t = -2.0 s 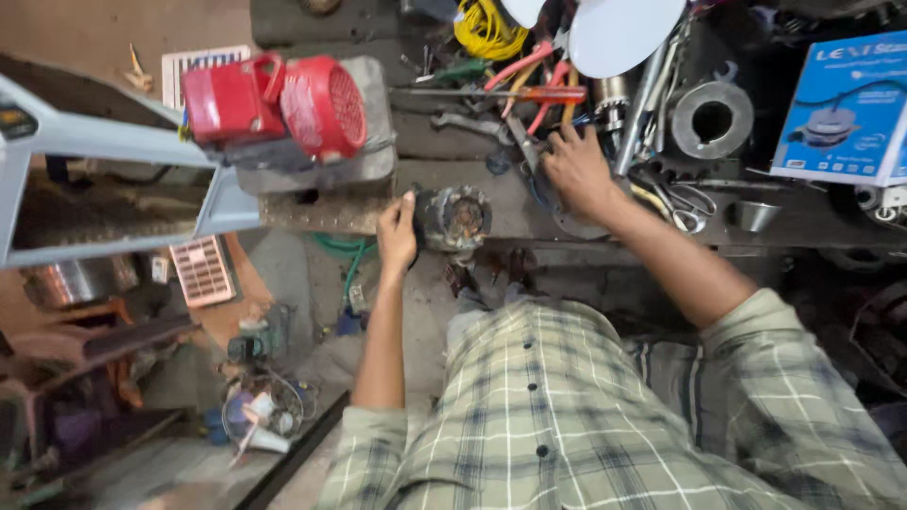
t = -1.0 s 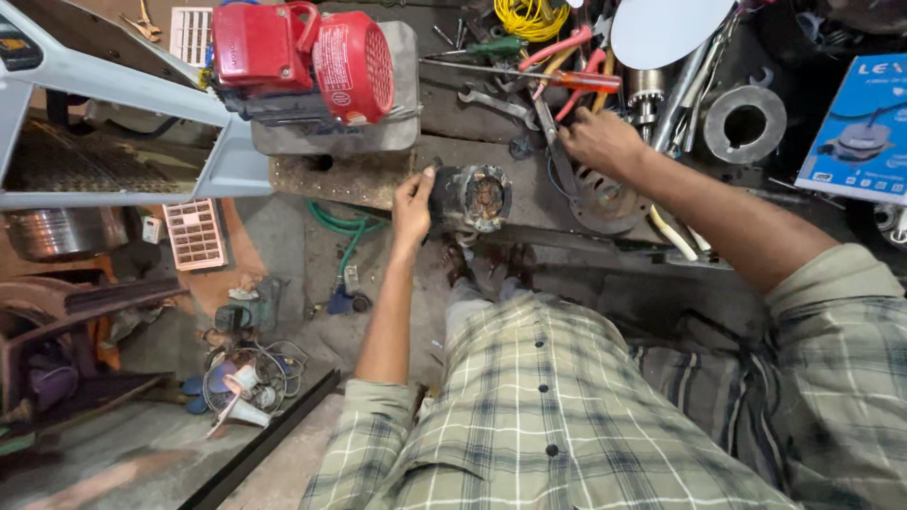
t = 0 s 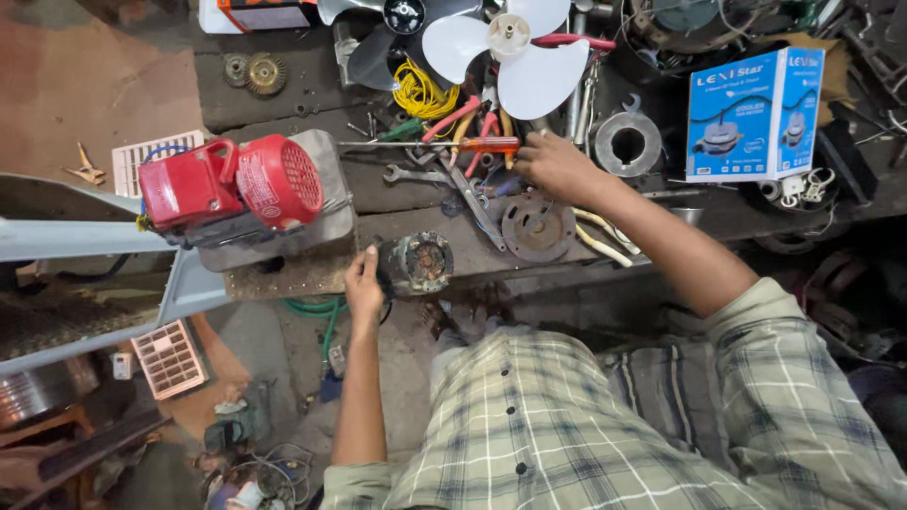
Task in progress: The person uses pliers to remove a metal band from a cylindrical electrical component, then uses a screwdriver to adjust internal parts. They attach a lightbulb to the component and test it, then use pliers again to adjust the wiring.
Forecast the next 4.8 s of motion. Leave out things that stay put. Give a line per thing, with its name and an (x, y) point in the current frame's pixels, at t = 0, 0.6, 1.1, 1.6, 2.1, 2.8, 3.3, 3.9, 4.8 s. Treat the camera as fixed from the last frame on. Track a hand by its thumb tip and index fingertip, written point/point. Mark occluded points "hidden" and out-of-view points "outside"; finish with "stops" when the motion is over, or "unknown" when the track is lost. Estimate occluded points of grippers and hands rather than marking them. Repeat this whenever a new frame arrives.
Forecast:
black cylindrical motor housing: (418, 264) (418, 264) (425, 263) (431, 260) (432, 258) (441, 253) (442, 250) (444, 256) (435, 260)
small blue-handled knife: (507, 186) (517, 221) (452, 259) (451, 254) (451, 249) (457, 238) (455, 229) (462, 246) (488, 262)
left hand: (370, 248)/(382, 253) (373, 246)/(377, 246) (379, 238)/(374, 235) (383, 239)/(377, 238) (454, 296)/(411, 226) (457, 282)/(421, 222) (458, 283)/(427, 223) (449, 291)/(439, 228) (442, 293)/(421, 227)
right hand: (533, 186)/(517, 173) (545, 239)/(540, 231) (476, 279)/(467, 262) (465, 266)/(461, 253) (465, 261)/(461, 251) (471, 242)/(474, 236) (461, 236)/(457, 227) (466, 255)/(457, 236) (500, 276)/(493, 258)

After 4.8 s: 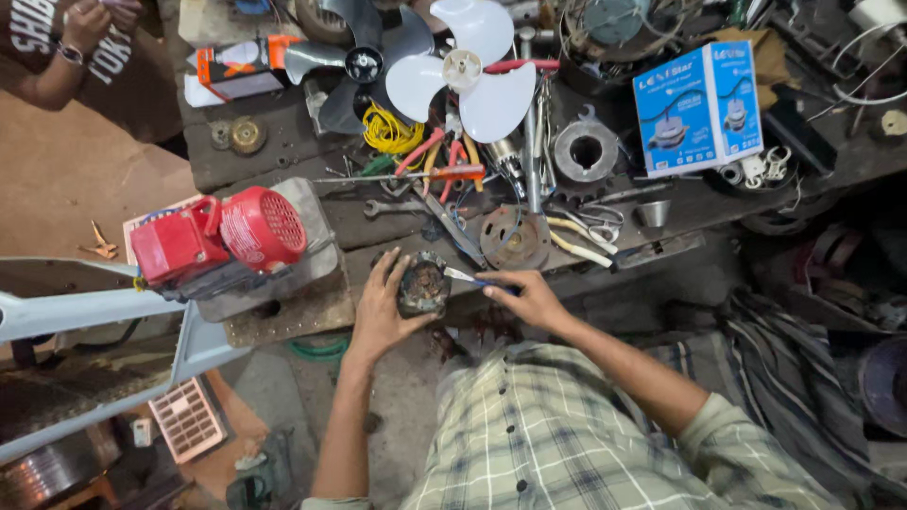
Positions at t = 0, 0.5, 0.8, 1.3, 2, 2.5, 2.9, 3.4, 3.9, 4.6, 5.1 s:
black cylindrical motor housing: (422, 285) (426, 284) (431, 287) (432, 283) (426, 282) (428, 252) (441, 267) (436, 268) (433, 271) (427, 256) (411, 286)
small blue-handled knife: (476, 280) (450, 288) (451, 283) (448, 277) (444, 288) (455, 270) (462, 257) (449, 264) (443, 268) (508, 294) (463, 288)
left hand: (434, 317)/(405, 254) (444, 307)/(404, 253) (445, 319)/(415, 249) (439, 313)/(426, 250) (443, 313)/(430, 252) (444, 284)/(421, 221) (455, 294)/(422, 235) (451, 295)/(422, 238) (442, 304)/(417, 246) (405, 283)/(432, 221) (419, 311)/(397, 251)
right hand: (488, 292)/(481, 276) (463, 295)/(450, 285) (467, 287)/(452, 279) (469, 288)/(450, 278) (458, 288)/(454, 275) (459, 271)/(447, 259) (482, 265)/(478, 256) (459, 271)/(453, 263) (455, 271)/(451, 263) (516, 308)/(511, 303) (470, 301)/(456, 297)

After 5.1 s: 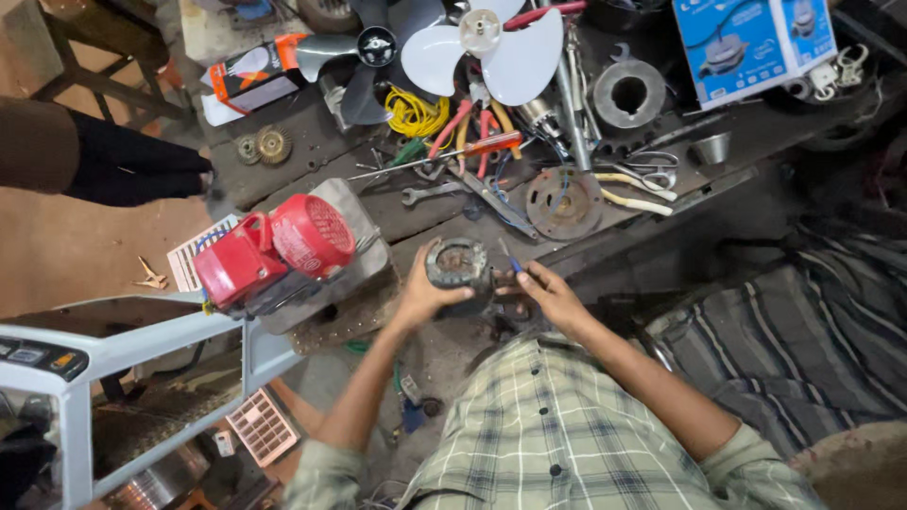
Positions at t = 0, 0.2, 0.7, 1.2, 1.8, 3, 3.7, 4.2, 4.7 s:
black cylindrical motor housing: (459, 269) (454, 272) (468, 247) (465, 239) (472, 241) (481, 236) stops
small blue-handled knife: (513, 262) (506, 267) (518, 247) (471, 229) (464, 223) (479, 216) (483, 218) (486, 199) (492, 221)
left hand: (472, 293)/(439, 237) (478, 298)/(424, 255) (494, 266)/(434, 229) (490, 258)/(434, 218) (498, 253)/(445, 220) (502, 251)/(450, 218) (494, 242)/(459, 206) (506, 252)/(457, 206) (503, 253)/(456, 210)
right hand: (523, 275)/(507, 273) (516, 274)/(501, 271) (528, 266)/(526, 245) (486, 239)/(482, 221) (490, 232)/(474, 219) (499, 227)/(496, 216) (503, 232)/(500, 217) (500, 214)/(516, 213) (506, 234)/(506, 219)

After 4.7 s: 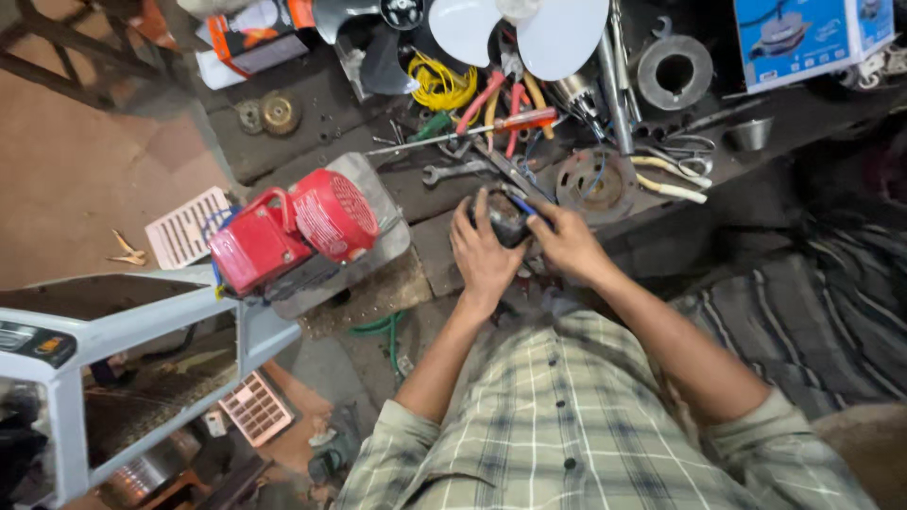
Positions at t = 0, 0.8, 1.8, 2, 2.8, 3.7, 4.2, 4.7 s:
black cylindrical motor housing: (506, 217) (505, 225) (494, 217) (494, 214) (448, 253) (472, 255) (454, 287) (476, 246)
small blue-handled knife: (522, 204) (521, 203) (531, 208) (588, 199) (552, 191) (552, 191) (552, 191) (542, 177)
left hand: (525, 237)/(481, 191) (533, 244)/(478, 201) (524, 236)/(457, 192) (521, 238)/(444, 193) (410, 269)/(423, 240) (442, 269)/(456, 248) (473, 289)/(405, 271) (492, 281)/(454, 199)
right hand: (529, 218)/(528, 201) (522, 216)/(533, 205) (542, 223)/(533, 201) (589, 216)/(585, 193) (539, 245)/(527, 225) (521, 270)/(542, 267) (566, 285)/(568, 279) (540, 206)/(541, 186)

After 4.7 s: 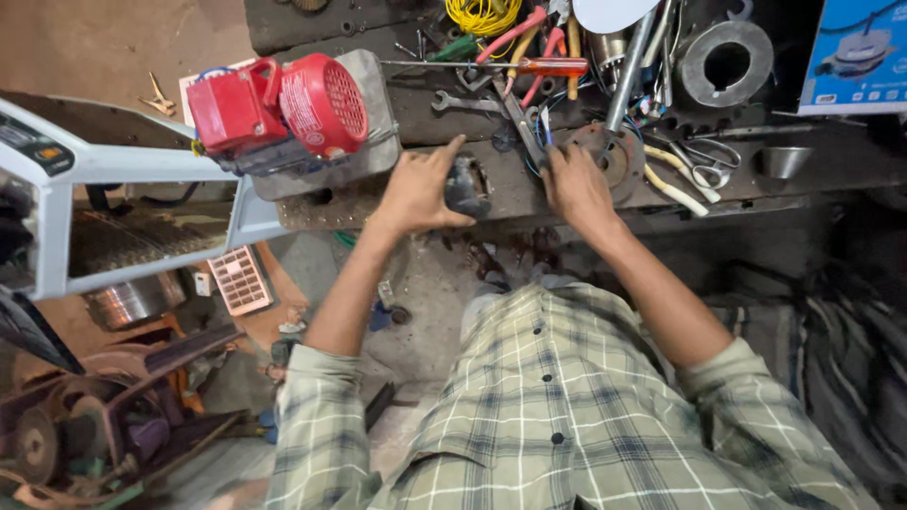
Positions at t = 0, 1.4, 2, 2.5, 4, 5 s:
black cylindrical motor housing: (465, 188) (438, 207) (447, 207) (442, 206) (430, 192) (450, 187)
small blue-handled knife: (548, 136) (440, 199) (436, 192) (438, 199) (446, 181) (436, 162)
left hand: (470, 228)/(458, 134) (446, 248)/(422, 168) (455, 244)/(439, 173) (457, 242)/(432, 170) (449, 224)/(404, 159) (478, 212)/(426, 157)
right hand: (545, 170)/(552, 150) (464, 213)/(455, 199) (465, 197)/(487, 194) (463, 204)/(481, 207) (463, 198)/(460, 181) (470, 187)/(461, 166)

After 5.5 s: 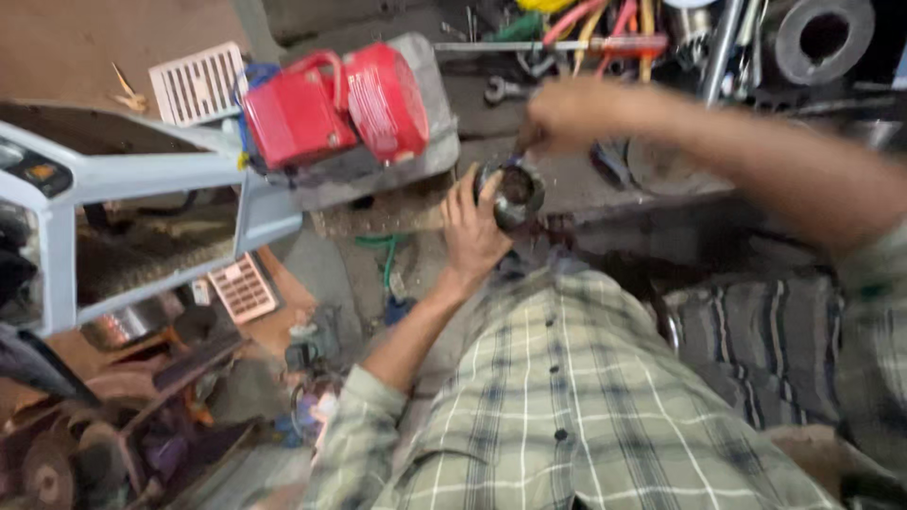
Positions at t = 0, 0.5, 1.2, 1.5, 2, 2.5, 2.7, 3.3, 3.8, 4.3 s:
black cylindrical motor housing: (512, 195) (510, 182) (512, 182) (519, 178) (538, 165) (507, 167) (512, 163) (530, 196) (532, 195) (542, 191)
small blue-handled knife: (512, 159) (524, 163) (531, 156) (534, 153) (640, 218) (513, 177) (509, 169) (570, 198) (551, 194) (554, 186)
left hand: (520, 212)/(497, 164) (528, 206)/(483, 156) (533, 205)/(490, 156) (537, 212)/(507, 141) (513, 213)/(551, 109) (534, 200)/(483, 170) (527, 178)/(480, 151) (508, 239)/(529, 158) (523, 245)/(525, 152) (537, 231)/(540, 147)
right hand: (531, 158)/(529, 149) (534, 178)/(525, 157) (531, 150)/(530, 141) (554, 169)/(555, 160) (635, 230)/(640, 215) (521, 189)/(525, 177) (512, 187)/(516, 183) (586, 212)/(579, 191) (555, 208)/(550, 187) (560, 192)/(570, 192)

